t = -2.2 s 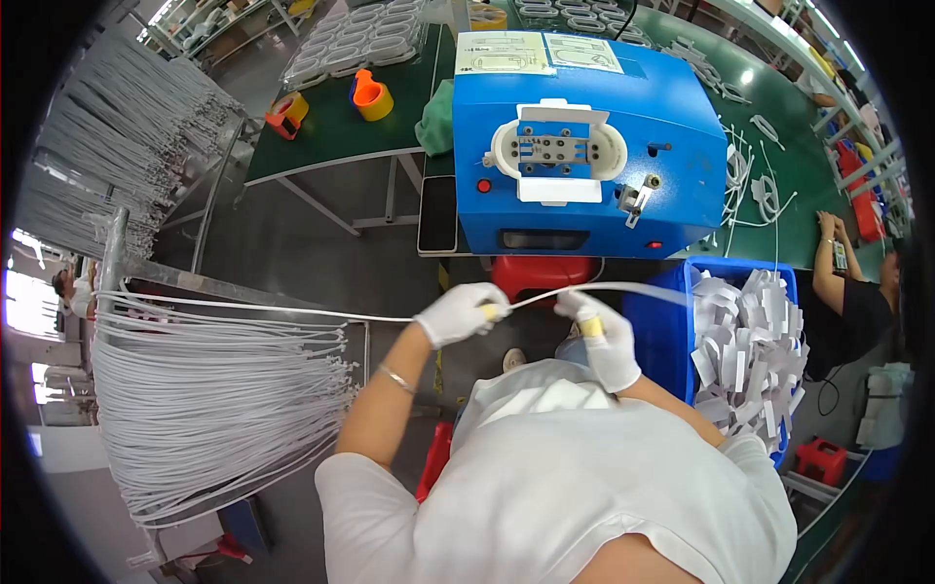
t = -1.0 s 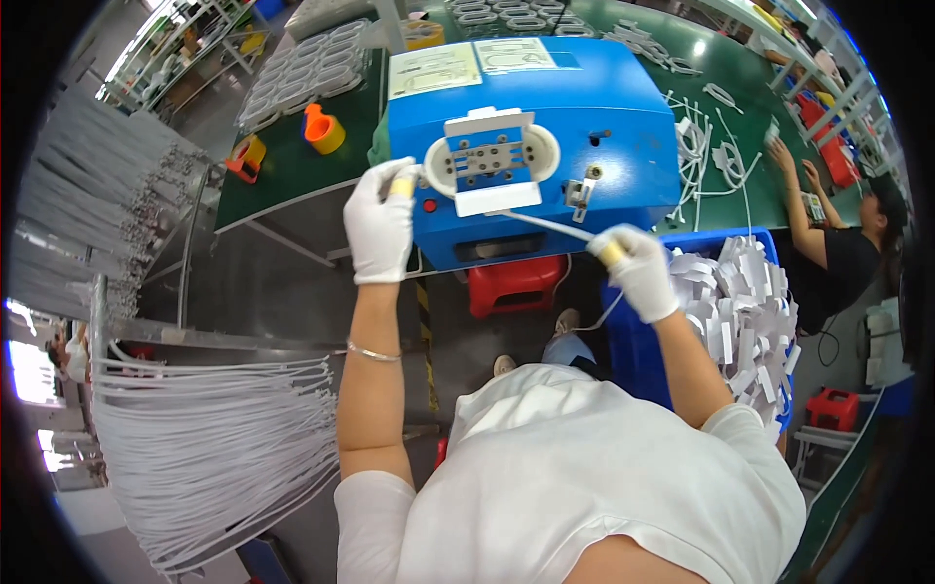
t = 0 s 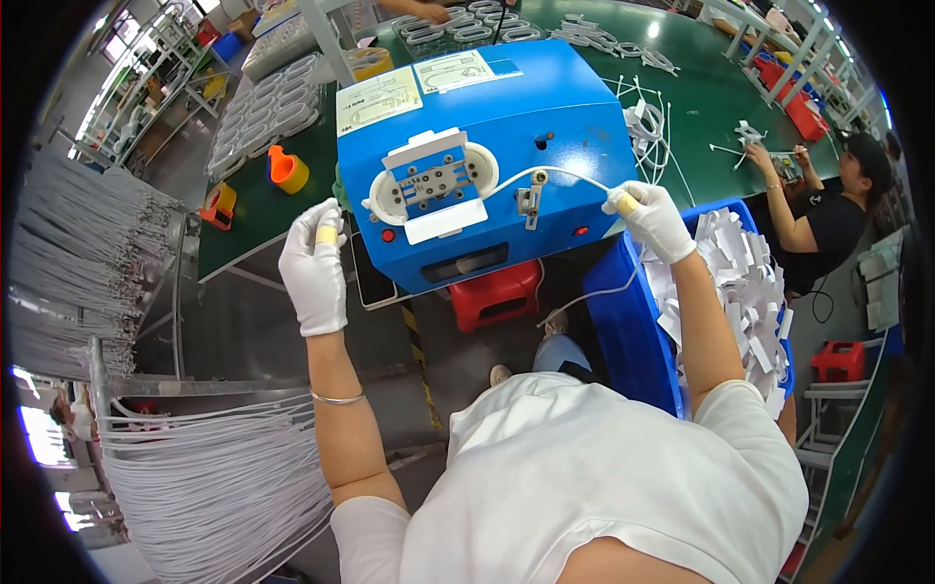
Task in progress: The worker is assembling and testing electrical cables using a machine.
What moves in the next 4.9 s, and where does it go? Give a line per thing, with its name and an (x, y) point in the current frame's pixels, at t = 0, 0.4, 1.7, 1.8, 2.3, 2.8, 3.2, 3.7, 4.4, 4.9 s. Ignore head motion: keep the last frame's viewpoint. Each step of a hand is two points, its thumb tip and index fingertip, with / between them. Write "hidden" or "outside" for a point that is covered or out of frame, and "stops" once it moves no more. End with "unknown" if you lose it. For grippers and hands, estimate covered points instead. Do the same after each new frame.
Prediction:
white cable: (584, 178) (501, 190) (421, 150) (418, 151) (406, 159) (363, 204) (638, 110) (655, 177) stops
white cardboard cable holder: (446, 220) (446, 220) (448, 221) (448, 221) (447, 219) (441, 230) (621, 91) (666, 181) stops
white cardboard cable holder: hidden hidden hidden hidden hidden hidden hidden hidden (791, 283) (470, 183)
left hand: (328, 211)/(332, 202) (331, 165)/(331, 154) (403, 168)/(397, 162) (404, 167)/(395, 160) (404, 172)/(398, 157) (343, 175)/(353, 177) (323, 201)/(328, 179) (288, 240)/(293, 222) (327, 244)/(330, 228) (441, 196)/(427, 176)
right hand: (613, 193)/(607, 206) (604, 205)/(600, 219) (423, 130)/(431, 136) (422, 113)/(423, 129) (436, 156)/(428, 152) (421, 146)/(423, 135) (664, 93)/(668, 89) (768, 321)/(777, 314) (792, 283)/(793, 280) (497, 153)/(485, 140)

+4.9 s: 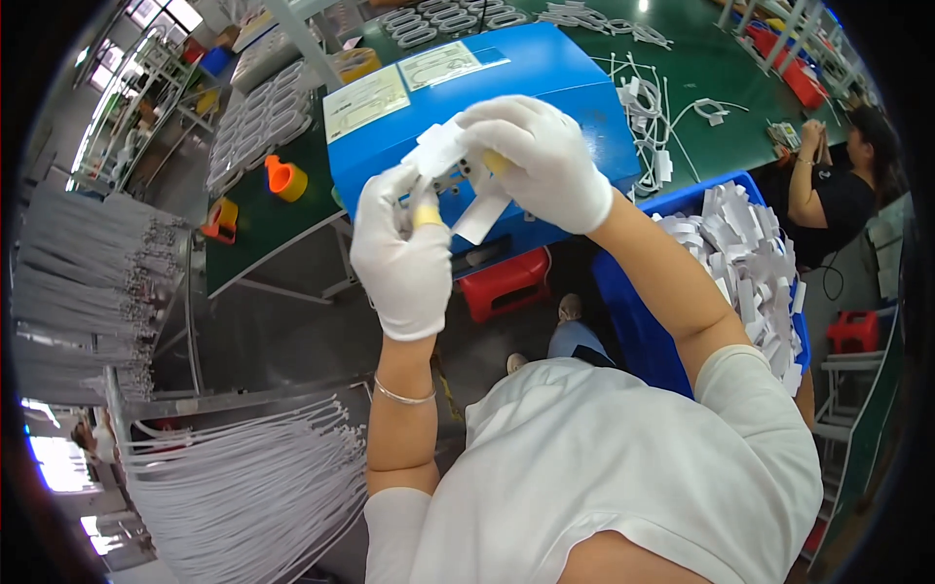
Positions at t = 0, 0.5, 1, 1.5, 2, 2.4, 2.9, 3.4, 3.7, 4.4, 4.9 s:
white cable: hidden hidden hidden (196, 418) (396, 387) (482, 361) (544, 254) (570, 133) (565, 145) (493, 160) (382, 199)
white cardboard cable holder: (460, 182) (438, 219) stops
left hand: (434, 197)/(418, 178) (362, 187)/(354, 189) (404, 236)/(360, 212) (275, 396)/(269, 395) (496, 340)/(504, 339) (424, 271)/(419, 253) (364, 199)/(363, 194) (322, 220)/(320, 209) (310, 240)/(306, 224) (392, 131)/(397, 111) (359, 182)/(363, 170)
right hand: (486, 148)/(472, 136) (484, 153)/(477, 138) (513, 148)/(501, 134) (533, 302)/(527, 298) (520, 324)/(503, 305) (465, 283)/(465, 294) (533, 261)/(535, 274) (561, 135)/(564, 143) (578, 145)/(580, 155) (520, 79)/(524, 68) (462, 158)/(435, 145)

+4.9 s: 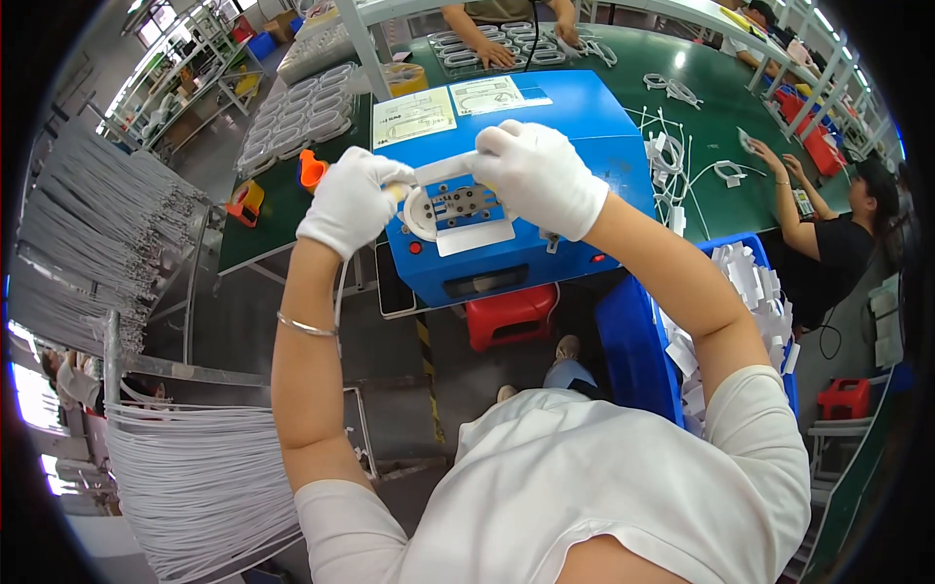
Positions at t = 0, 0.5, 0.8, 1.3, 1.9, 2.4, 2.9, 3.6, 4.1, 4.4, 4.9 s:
white cable: (413, 212) (457, 171) (460, 170) (443, 176) (447, 180) (538, 192) (675, 217) hidden hidden hidden hidden
white cardboard cable holder: (475, 237) (477, 236) (478, 235) (478, 236) (480, 237) (478, 191) (678, 222) (678, 222) (678, 222) (678, 222) hidden
white cardboard cable holder: hidden hidden hidden hidden hidden hidden (772, 290) (668, 225) (482, 241) (469, 239) (469, 237)
left hand: (401, 190)/(407, 179) (437, 182)/(432, 175) (438, 183)/(431, 181) (434, 187)/(423, 159) (433, 185)/(432, 173) (347, 189)/(348, 169) (303, 247)/(305, 229) (591, 279)/(581, 221) (430, 189)/(416, 195) (412, 185)/(391, 194) (421, 227)/(402, 205)
right hand: (499, 186)/(478, 169) (458, 153)/(466, 158) (461, 122)/(462, 128) (463, 166)/(459, 166) (454, 175)/(459, 169) (535, 104)/(531, 108) (768, 289)/(775, 279) (684, 238)/(670, 228) (533, 233)/(530, 239) (524, 179)/(522, 163) (506, 176)/(504, 167)

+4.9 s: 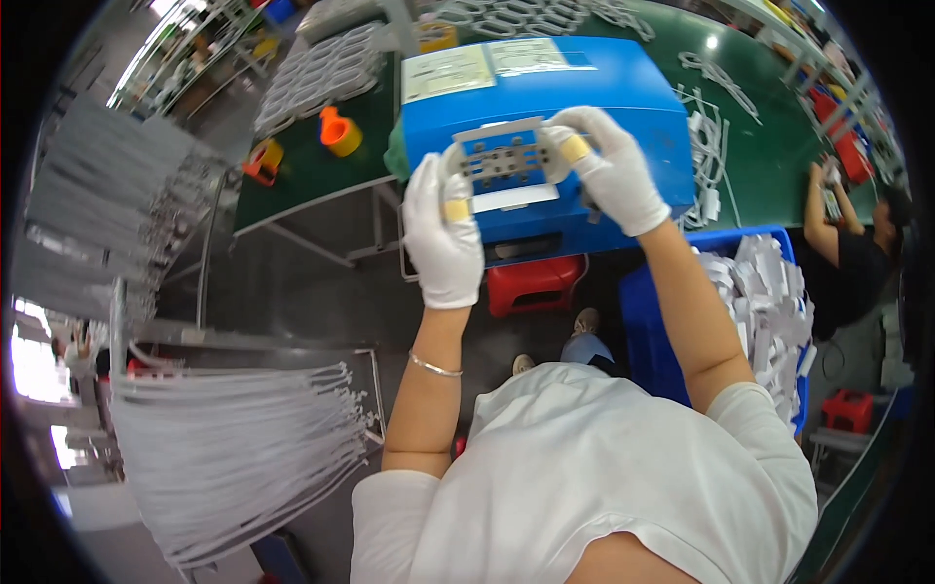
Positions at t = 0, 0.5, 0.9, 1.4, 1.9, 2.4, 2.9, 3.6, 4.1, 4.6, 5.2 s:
white cable: hidden (190, 369) (266, 351) (463, 378) (545, 341) (576, 270) (628, 148) (562, 175) (550, 191) (550, 146) (444, 168)
left hand: (462, 182)/(442, 158) (273, 355)/(267, 355) (417, 329)/(418, 329) (555, 324)/(556, 320) (422, 155)/(411, 138) (443, 154)/(448, 151) (380, 181)/(388, 169) (396, 176)/(398, 164) (436, 81)/(438, 58) (533, 93)/(556, 97) (437, 151)/(448, 135)
right hand: (557, 136)/(555, 127) (609, 265)/(605, 253) (533, 342)/(524, 338) (544, 294)/(536, 299) (531, 291)/(520, 302) (579, 275)/(570, 290) (639, 149)/(640, 155) (655, 184)/(651, 194) (668, 176)/(667, 172) (558, 76)/(550, 65) (540, 142)/(525, 128)

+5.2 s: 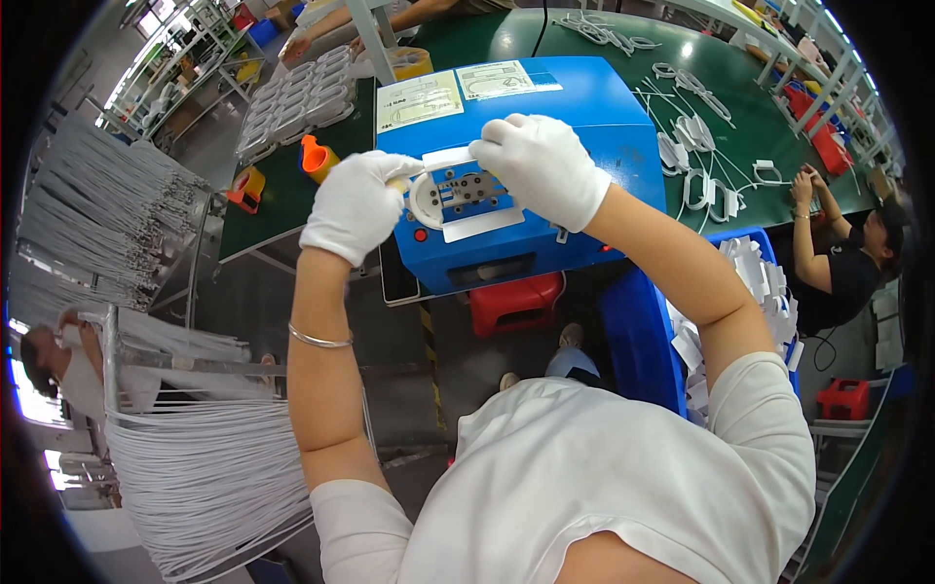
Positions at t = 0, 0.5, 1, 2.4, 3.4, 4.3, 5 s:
white cable: (415, 197) (466, 158) (457, 158) (668, 167) hidden hidden hidden
white cardboard cable holder: (482, 223) (486, 221) (488, 221) (672, 160) hidden hidden hidden
white cardboard cable holder: hidden hidden hidden hidden (638, 239) (481, 222) (483, 225)
left hand: (402, 184)/(413, 167) (444, 167)/(441, 159) (441, 170)/(433, 152) (342, 277)/(348, 268) (578, 237)/(572, 187) (403, 174)/(401, 173) (400, 265)/(379, 243)
right hand: (500, 169)/(485, 156) (460, 121)/(468, 136) (465, 153)/(459, 151) (746, 248)/(760, 248) (642, 232)/(653, 218) (527, 160)/(520, 154) (599, 189)/(593, 162)

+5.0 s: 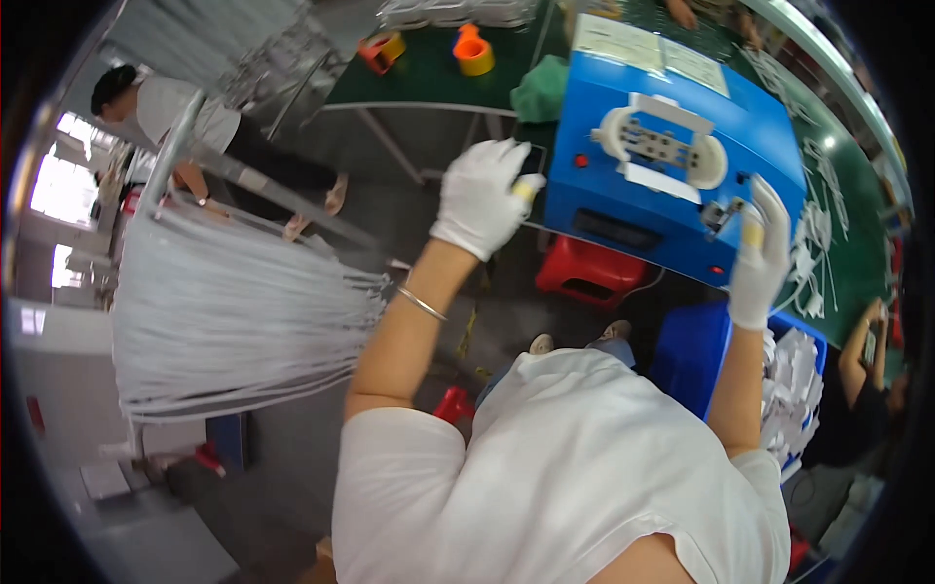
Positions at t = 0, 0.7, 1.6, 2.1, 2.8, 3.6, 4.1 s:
white cable: hidden (351, 244) (582, 308) (635, 291) (754, 192) (675, 183) (700, 152)
left hand: (538, 179)/(524, 149) (465, 269)/(474, 267) (555, 165)/(562, 160) (587, 111)/(586, 105) (505, 134)/(509, 123) (532, 91)/(535, 79) (651, 91)/(659, 92)
right hand: (752, 210)/(756, 184) (619, 326)/(612, 320) (628, 267)/(608, 274) (637, 275)/(616, 285) (760, 198)/(758, 203) (755, 214)/(754, 212) (701, 61)/(701, 44)

